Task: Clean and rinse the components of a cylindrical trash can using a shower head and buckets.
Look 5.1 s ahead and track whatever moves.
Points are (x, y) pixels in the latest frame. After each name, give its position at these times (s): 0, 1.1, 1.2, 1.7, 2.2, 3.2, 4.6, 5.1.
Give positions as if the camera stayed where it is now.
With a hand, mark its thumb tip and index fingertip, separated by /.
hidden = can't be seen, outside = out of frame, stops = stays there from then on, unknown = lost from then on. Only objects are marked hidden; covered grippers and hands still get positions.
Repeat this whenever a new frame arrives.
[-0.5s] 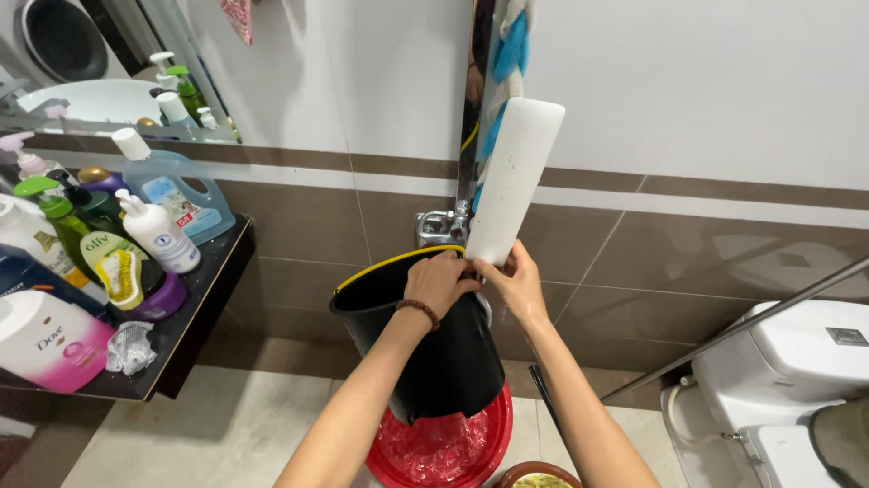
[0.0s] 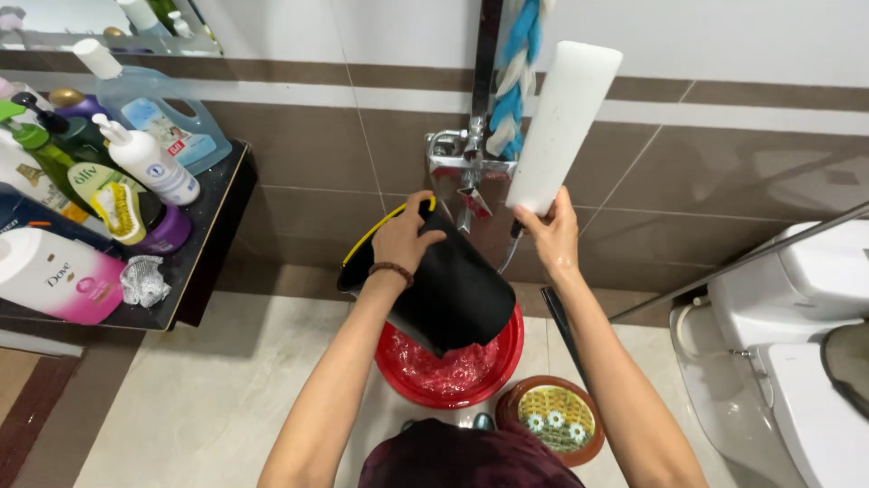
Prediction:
black plastic bin with yellow handle: (437, 282) (442, 308) (451, 310) (454, 316) (458, 320) (494, 292) outside outside
white rectangular shower head with hose: (562, 130) (590, 376) (588, 389) (560, 398) (555, 396) (535, 414) stops
left hand: (441, 237)/(429, 198) (372, 299)/(379, 295) (382, 306)/(391, 302) (400, 319)/(403, 314) (411, 318)/(408, 311) (416, 323)/(441, 316) (711, 428)/(695, 412) (739, 439)/(722, 433)
right hand: (517, 209)/(532, 192) (536, 389)/(550, 387) (538, 398)/(550, 397) (524, 400)/(528, 405) (519, 394)/(518, 399) (588, 389)/(564, 376) outside outside

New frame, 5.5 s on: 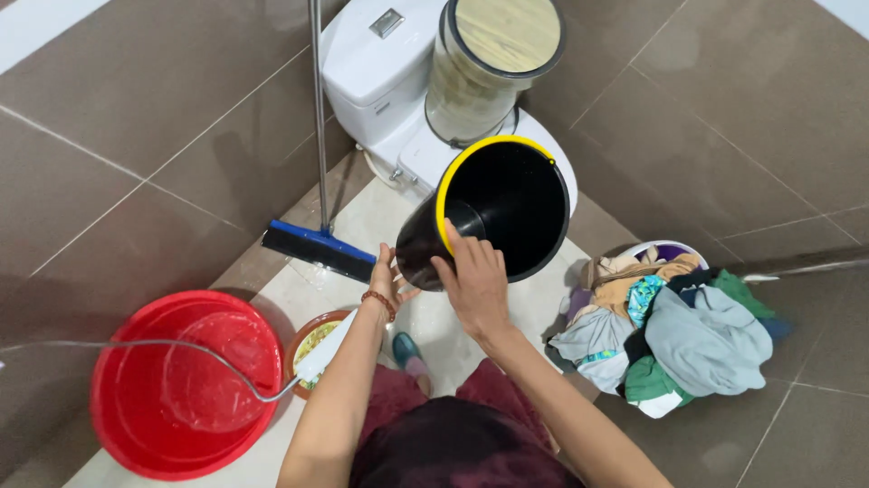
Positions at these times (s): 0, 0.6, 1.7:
black plastic bin with yellow handle: (486, 214) (430, 191) (579, 123)
left hand: (384, 242)/(401, 246) (375, 218)/(359, 219) (581, 180)/(594, 128)
right hand: (439, 257)/(451, 218) (490, 189)/(498, 179) (559, 189)/(543, 191)

